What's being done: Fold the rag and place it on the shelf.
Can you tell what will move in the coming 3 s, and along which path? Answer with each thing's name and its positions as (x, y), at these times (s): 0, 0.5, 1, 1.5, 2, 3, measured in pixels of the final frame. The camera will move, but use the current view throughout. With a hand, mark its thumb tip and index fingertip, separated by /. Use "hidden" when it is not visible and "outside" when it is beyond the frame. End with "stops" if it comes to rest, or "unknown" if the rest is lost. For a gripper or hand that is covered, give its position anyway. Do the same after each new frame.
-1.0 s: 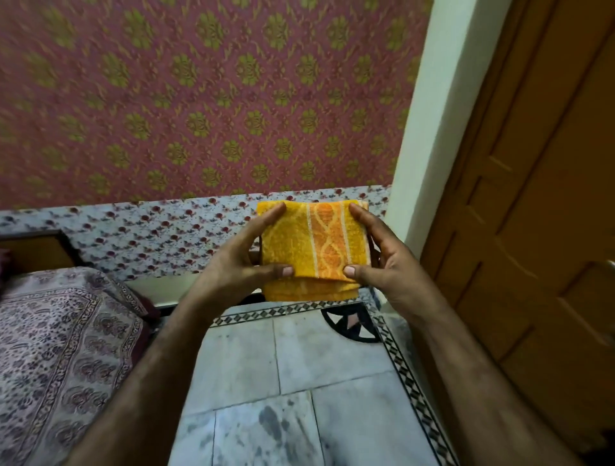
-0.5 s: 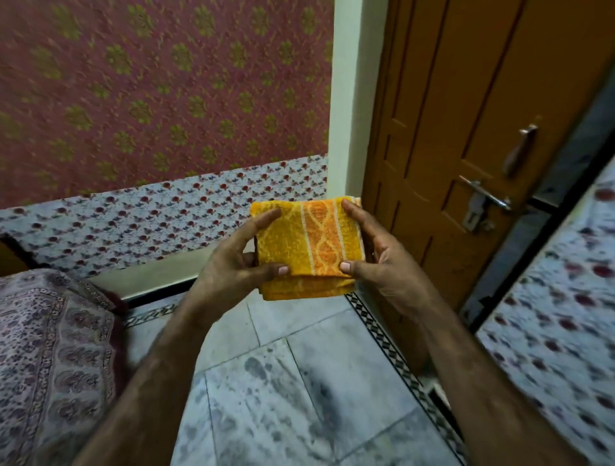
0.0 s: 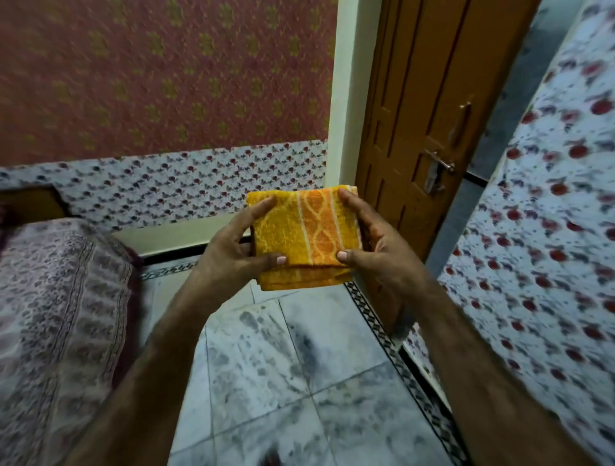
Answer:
folded yellow and orange rag: (304, 236) outside outside hidden outside outside
left hand: (285, 257)/(274, 198) outside/(328, 383) unknown
right hand: (338, 257)/(338, 194) outside/(462, 375) unknown

